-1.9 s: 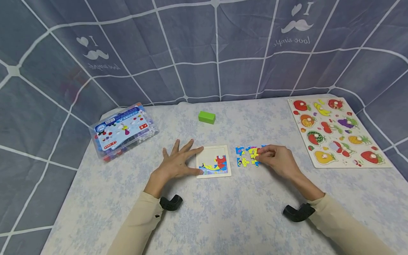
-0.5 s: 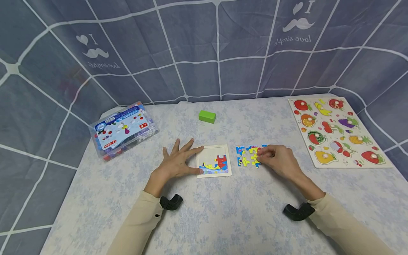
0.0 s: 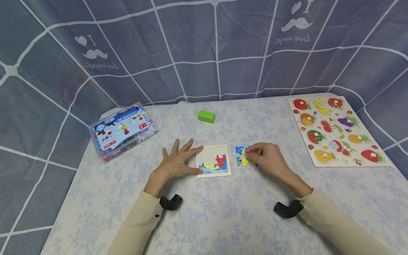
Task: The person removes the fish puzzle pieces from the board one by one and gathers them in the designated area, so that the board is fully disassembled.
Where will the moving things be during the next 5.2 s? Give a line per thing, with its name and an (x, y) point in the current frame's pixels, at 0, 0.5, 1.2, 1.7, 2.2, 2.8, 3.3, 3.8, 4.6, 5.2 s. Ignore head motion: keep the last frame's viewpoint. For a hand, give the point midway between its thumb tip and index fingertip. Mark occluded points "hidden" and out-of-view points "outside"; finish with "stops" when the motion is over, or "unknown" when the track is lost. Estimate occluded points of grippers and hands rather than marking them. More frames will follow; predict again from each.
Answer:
red fish tail puzzle piece: (221, 160) (221, 160) (221, 160) (221, 162) (221, 160) (238, 156) (262, 156) (266, 160) stops
right hand: (245, 155) (222, 158) (222, 160) (221, 166) (219, 159) (237, 155) (262, 154) (267, 157) stops

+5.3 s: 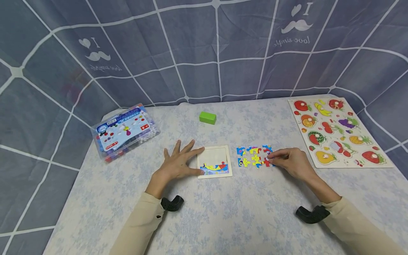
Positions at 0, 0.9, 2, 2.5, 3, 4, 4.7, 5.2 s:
blue and yellow corner puzzle piece: (205, 170) (205, 170) (205, 170) (205, 170) (205, 169) (203, 170) (230, 170) (245, 176)
right hand: (269, 159) (261, 152) (205, 167) (205, 167) (205, 167) (202, 169) (228, 168) (244, 173)

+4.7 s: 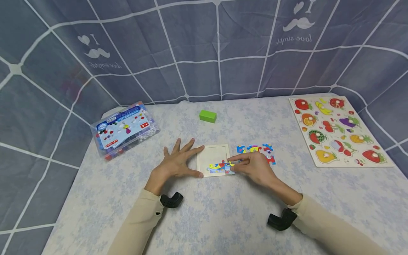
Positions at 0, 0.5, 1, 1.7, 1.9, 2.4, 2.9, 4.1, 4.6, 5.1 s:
blue and yellow corner puzzle piece: (229, 169) (245, 174) stops
yellow and blue edge puzzle piece: (214, 168) (214, 168) (214, 168) (214, 168) (214, 168) (214, 168) (214, 168) (214, 171) (216, 164) (235, 167)
right hand: (228, 166) (244, 172) (245, 175) (245, 175) (245, 174) (235, 167) (216, 168) (216, 172) (216, 165) (235, 166)

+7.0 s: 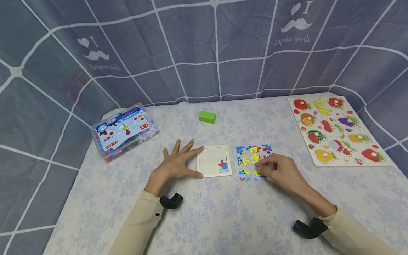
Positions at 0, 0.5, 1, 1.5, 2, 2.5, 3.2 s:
red and blue corner puzzle piece: (223, 167) (223, 167) (223, 167) (224, 167) (223, 169) (236, 167) (274, 173)
right hand: (256, 169) (224, 164) (222, 164) (222, 166) (222, 168) (235, 164) (273, 169)

